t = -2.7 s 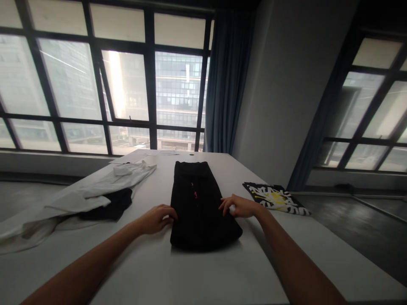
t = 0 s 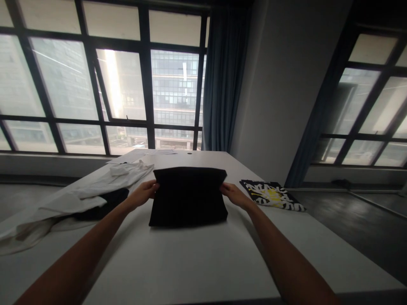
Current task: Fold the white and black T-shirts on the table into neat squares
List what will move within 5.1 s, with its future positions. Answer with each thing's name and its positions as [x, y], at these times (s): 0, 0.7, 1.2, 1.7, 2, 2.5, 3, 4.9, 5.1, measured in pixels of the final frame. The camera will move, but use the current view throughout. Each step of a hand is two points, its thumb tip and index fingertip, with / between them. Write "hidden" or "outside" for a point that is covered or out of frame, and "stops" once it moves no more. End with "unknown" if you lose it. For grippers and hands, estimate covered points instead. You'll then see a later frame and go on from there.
black T-shirt with small pink print: [189, 197] [187, 201] [185, 201] [185, 201] [185, 201] [185, 201] [186, 201] [239, 175] [239, 175]
left hand: [161, 186]/[165, 188] [175, 213]/[178, 201] [173, 200]/[173, 192] [181, 192]/[176, 186] [179, 192]/[173, 186] [170, 199]/[168, 191] [160, 202]/[160, 196] [149, 192]/[149, 190] [120, 188]/[117, 186]
right hand: [216, 187]/[213, 189] [198, 206]/[197, 198] unknown

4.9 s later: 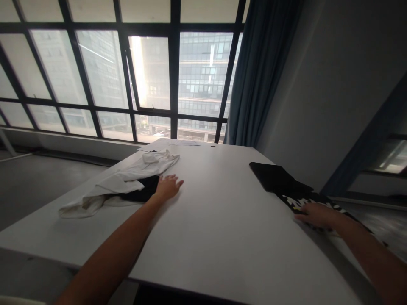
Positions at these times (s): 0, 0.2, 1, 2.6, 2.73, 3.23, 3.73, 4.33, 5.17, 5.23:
white T-shirt: [135, 172] [136, 173] [187, 199] [219, 220] [218, 220] [220, 221] [214, 198] [211, 204] [200, 189] [199, 189]
left hand: [181, 182]/[179, 179] [155, 175]/[152, 172] [230, 237]/[241, 237] [189, 200]/[188, 197] [177, 207]/[185, 199] [183, 188]/[178, 190] [179, 134]/[176, 138] [190, 181]/[186, 175] [168, 166]/[167, 166] [167, 167]/[166, 167]
right hand: [295, 215]/[300, 212] [257, 201]/[263, 198] [234, 204]/[224, 191] [288, 189]/[291, 185] [277, 197]/[273, 182] [271, 189]/[272, 190] unknown

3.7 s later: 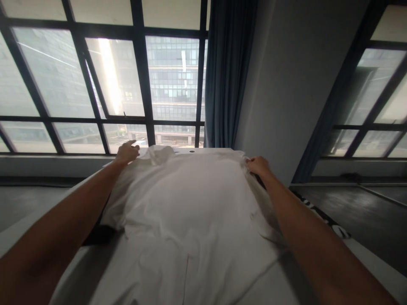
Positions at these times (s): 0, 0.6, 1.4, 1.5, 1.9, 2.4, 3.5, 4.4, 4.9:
white T-shirt: [189, 216] [187, 223] [175, 205] [174, 206] [182, 203] [187, 212] [189, 216] [184, 218] [188, 220]
left hand: [140, 148]/[139, 152] [162, 199]/[159, 191] [136, 185]/[136, 184] [134, 186]/[135, 185] [147, 195]/[149, 192] [140, 218]/[143, 214] [134, 215]/[128, 209] [109, 215]/[106, 212] [136, 223]/[135, 207]

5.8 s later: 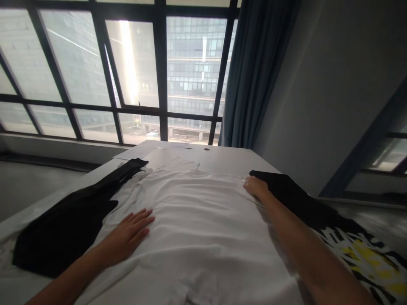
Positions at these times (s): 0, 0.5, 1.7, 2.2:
white T-shirt: [197, 229] [202, 227] [196, 220] [193, 220]
left hand: [149, 230]/[156, 220] [150, 232]/[158, 225] [146, 239]/[152, 220] [149, 258]/[152, 223]
right hand: [244, 186]/[245, 183] [258, 169]/[260, 166] [187, 188]/[188, 183] [267, 239]/[267, 223]

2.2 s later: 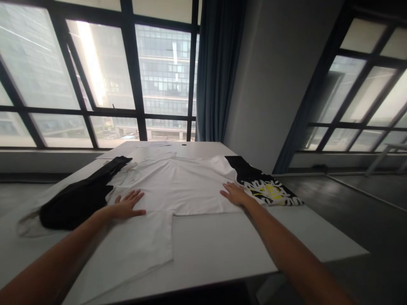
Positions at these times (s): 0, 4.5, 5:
white T-shirt: [175, 188] [182, 196] [184, 197]
left hand: [146, 212]/[145, 196] [127, 209]/[116, 212] [117, 217]/[114, 213]
right hand: [221, 191]/[224, 184] [253, 188]/[254, 182] [253, 188]/[255, 184]

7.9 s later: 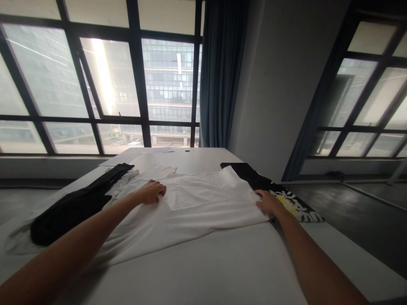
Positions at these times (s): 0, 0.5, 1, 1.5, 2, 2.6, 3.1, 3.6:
left hand: [157, 201]/[162, 199] [153, 174]/[152, 176] [154, 173]/[153, 171] [141, 174]/[140, 167] [127, 199]/[132, 195] [123, 206]/[125, 201] [140, 192]/[137, 192] [133, 190]/[133, 187]
right hand: [259, 202]/[255, 193] [238, 178]/[237, 175] [226, 173]/[222, 170] [237, 175]/[238, 174] [246, 179]/[241, 179] [245, 184]/[240, 183] [237, 177]/[236, 172] [242, 168]/[245, 173]

